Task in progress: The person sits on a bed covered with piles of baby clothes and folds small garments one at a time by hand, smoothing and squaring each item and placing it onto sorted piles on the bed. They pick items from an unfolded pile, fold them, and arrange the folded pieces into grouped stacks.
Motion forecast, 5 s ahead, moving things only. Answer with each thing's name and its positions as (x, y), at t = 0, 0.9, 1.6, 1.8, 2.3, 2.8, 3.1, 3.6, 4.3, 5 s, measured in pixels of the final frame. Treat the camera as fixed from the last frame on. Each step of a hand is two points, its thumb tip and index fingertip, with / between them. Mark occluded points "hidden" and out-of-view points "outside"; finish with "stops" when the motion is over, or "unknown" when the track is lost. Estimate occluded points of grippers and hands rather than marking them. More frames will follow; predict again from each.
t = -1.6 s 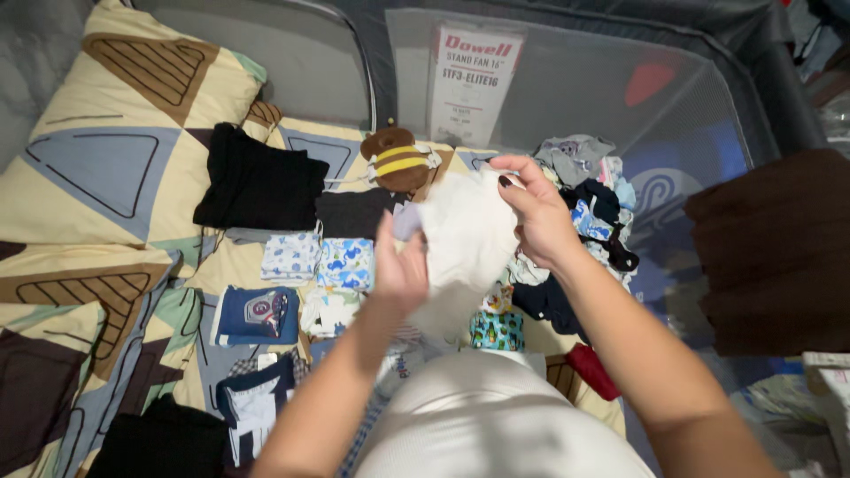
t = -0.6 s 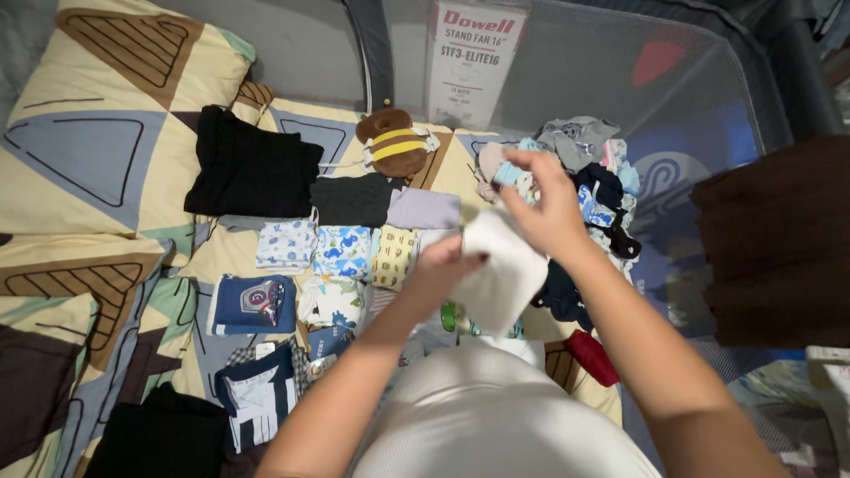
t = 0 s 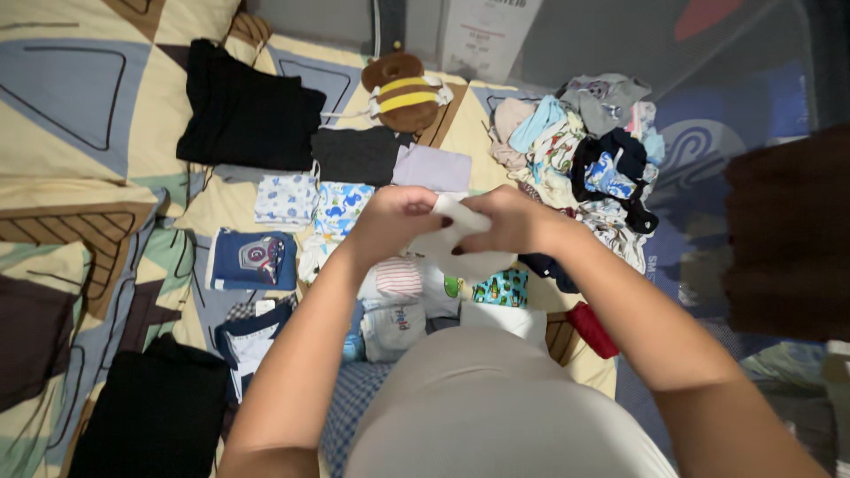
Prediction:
small white garment: (461, 236) (399, 210) (405, 225) (401, 217) stops
cream garment with blue trim: (552, 186) (552, 186) (552, 186) (552, 186) (552, 186) (513, 225) (488, 243) (453, 258) (501, 231) (460, 220)
left hand: (444, 227)/(451, 214) (338, 309)/(344, 302) (423, 283)/(424, 249) (442, 271)/(434, 236) (439, 247)/(433, 226) (492, 189)/(503, 175) (472, 214)/(483, 209) (453, 222)/(460, 213) (475, 245)/(474, 228) (448, 216)/(453, 195)
right hand: (467, 248)/(454, 224) (395, 262)/(392, 226) (466, 243)/(468, 215) (519, 241)/(529, 218) (542, 219)/(547, 216) (590, 210)/(580, 195) (538, 201)/(528, 187) (462, 244)/(446, 236) (531, 217)/(527, 188) (498, 220)/(497, 213)

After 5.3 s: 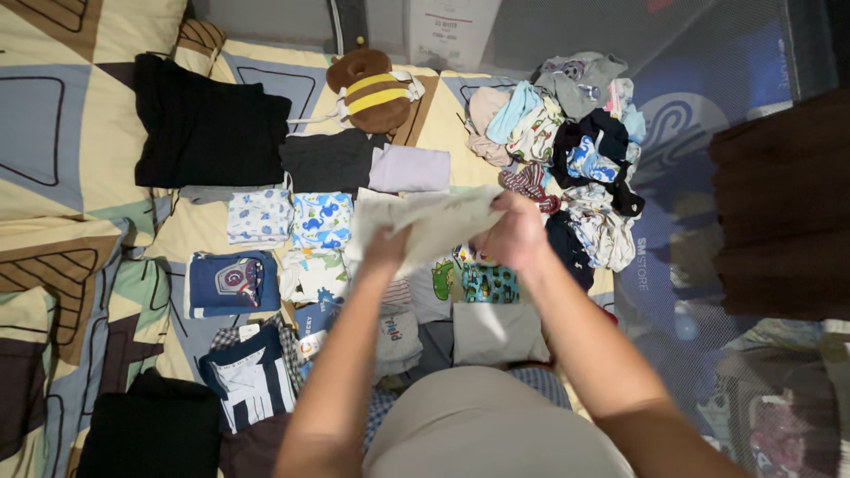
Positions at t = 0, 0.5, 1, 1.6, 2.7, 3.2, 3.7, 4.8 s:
cream garment with blue trim: (438, 223) (510, 266) (447, 226) (453, 243) (418, 240) (396, 249) (384, 255) (361, 382)
left hand: (414, 220)/(418, 220) (455, 334)/(441, 303) (420, 266)/(433, 233) (423, 272)/(413, 261) (417, 261)/(399, 216) (369, 246)/(374, 223) (351, 247)/(347, 224) (347, 353)/(371, 331)
right hand: (495, 207)/(469, 200) (516, 247)/(482, 247) (484, 248)/(469, 226) (487, 283)/(509, 269) (435, 241)/(424, 201) (410, 252)/(396, 222) (403, 246)/(387, 231) (393, 443)/(376, 430)

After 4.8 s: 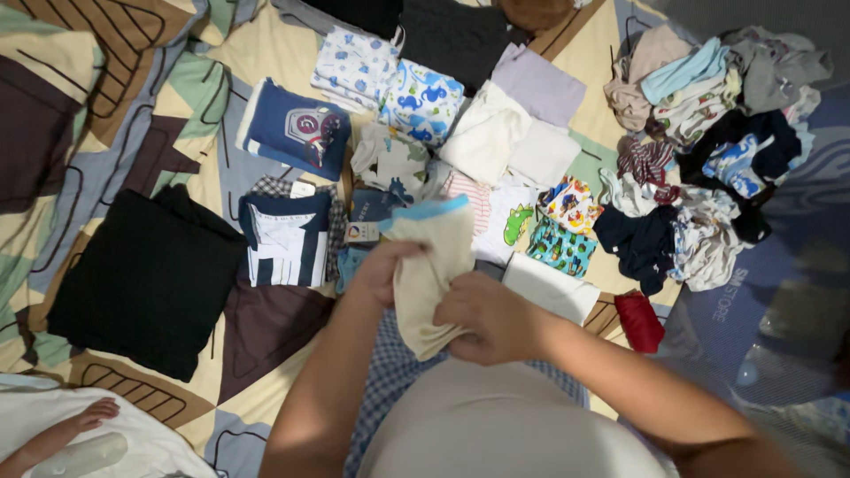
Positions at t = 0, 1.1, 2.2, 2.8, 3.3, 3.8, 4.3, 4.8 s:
cream garment with blue trim: (433, 276) (467, 344) (482, 321) stops
blue dinosaur-print top with light blue trim: (734, 163) (734, 163) (734, 163) (773, 175) (811, 231) (657, 260) (597, 266) (596, 253)
left hand: (414, 244)/(442, 232) (445, 332)/(451, 323) (460, 311)/(443, 315) (461, 332)/(445, 321) (586, 268)/(578, 214) (531, 238)/(575, 232) (518, 260)/(530, 243) (495, 221)/(511, 213)
right hand: (455, 346)/(443, 327) (476, 342)/(475, 313) (665, 209)/(675, 200) (734, 197)/(755, 183) (845, 271)/(838, 229) (756, 275)/(776, 250) (684, 254)/(670, 238) (698, 235)/(696, 222)

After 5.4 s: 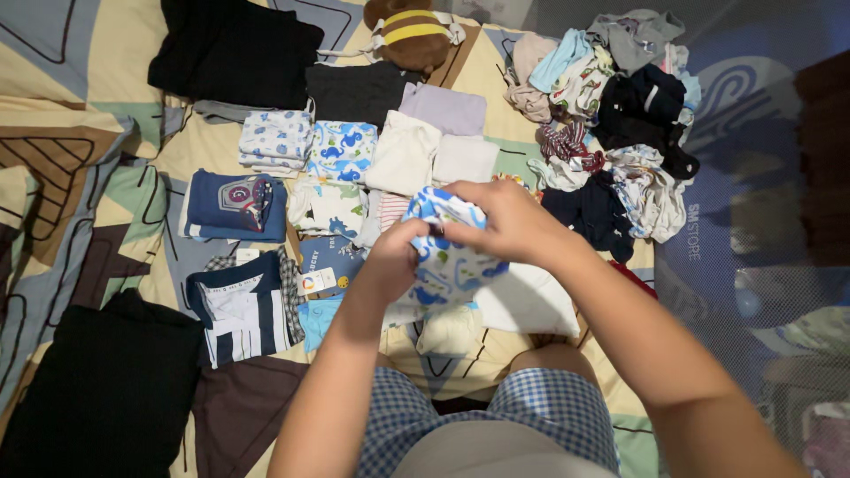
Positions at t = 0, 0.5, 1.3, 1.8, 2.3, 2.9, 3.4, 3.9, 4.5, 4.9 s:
blue dinosaur-print top with light blue trim: (449, 248) (442, 199) (317, 219) (345, 153) (338, 150) (361, 153) (349, 183) (486, 270) (594, 247) (590, 259)
left hand: (426, 230)/(440, 224) (389, 258)/(417, 256) (293, 241)/(297, 204) (245, 236)/(249, 218) (310, 278)/(309, 257) (320, 292)/(322, 274) (301, 237)/(349, 225) (454, 297)/(460, 287) (526, 325)/(527, 318) (507, 331)/(510, 335)
right hand: (453, 228)/(450, 197) (444, 220)/(439, 222) (358, 228)/(356, 212) (373, 166)/(372, 127) (359, 182)/(349, 147) (360, 185)/(358, 163) (362, 224)/(360, 200) (498, 267)/(501, 255) (603, 263)/(602, 244) (600, 271)/(603, 258)

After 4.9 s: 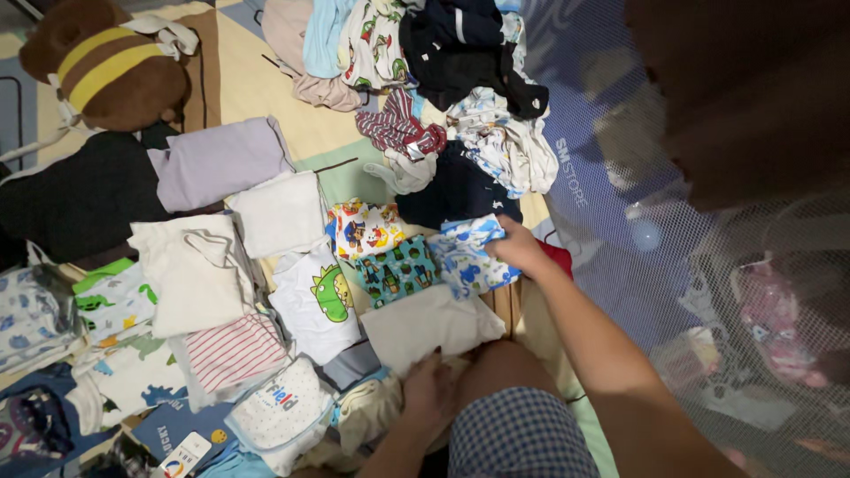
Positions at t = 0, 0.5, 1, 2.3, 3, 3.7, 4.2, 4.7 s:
white baby pants with colorful print: (507, 143) (495, 136) (512, 124) (471, 369) (446, 362) (342, 349) (312, 379) (379, 362)
left hand: (437, 353)/(442, 353) (450, 388)/(447, 380) (413, 297)/(390, 260) outside outside (220, 392)/(219, 365) (98, 445)/(94, 411) (406, 433)/(405, 384)
right hand: (491, 249)/(488, 228) (518, 147)/(516, 120) (574, 78)/(556, 46) (450, 408)/(439, 395) (400, 404)/(379, 381) (371, 385)/(354, 369) (490, 373)/(450, 342) (393, 346)/(385, 341)

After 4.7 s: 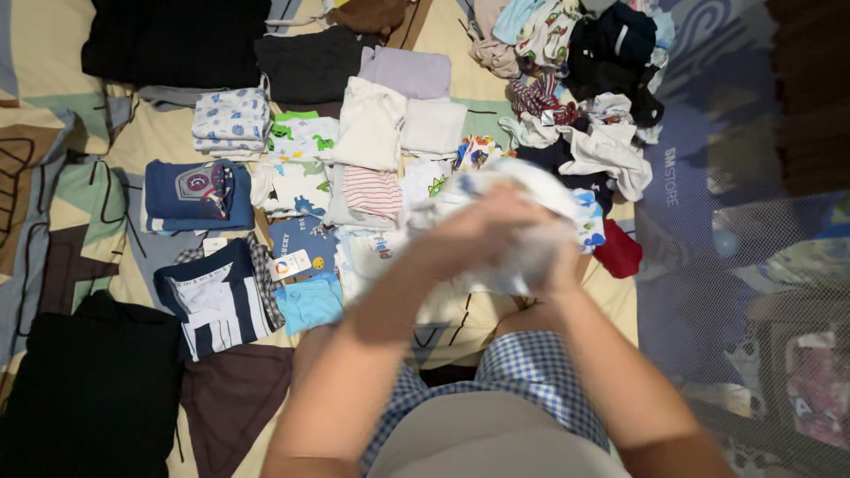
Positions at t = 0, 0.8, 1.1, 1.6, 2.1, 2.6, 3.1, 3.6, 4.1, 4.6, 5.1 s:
white baby pants with colorful print: (511, 223) (534, 224) (503, 229) (473, 226) (416, 221) (448, 162) (502, 148) (498, 190) (524, 175) (514, 166) (489, 181)
left hand: (538, 237)/(540, 223) (606, 349)/(602, 306) (564, 325)/(563, 304) (495, 253)/(497, 253) (287, 161)/(300, 161) (426, 157)/(437, 130) (485, 205)/(480, 150) (465, 208)/(469, 185) (496, 258)/(490, 254) (474, 203)/(470, 181) (436, 174)/(422, 161)
right hand: (523, 222)/(521, 214) (464, 188)/(456, 175) (448, 179)/(441, 163) (442, 195)/(431, 177) (520, 236)/(495, 213) (538, 190)/(555, 102) (574, 125)/(541, 119) (559, 157)/(521, 157) (577, 131)/(548, 130) (579, 151)/(546, 143) (552, 170)/(584, 172)

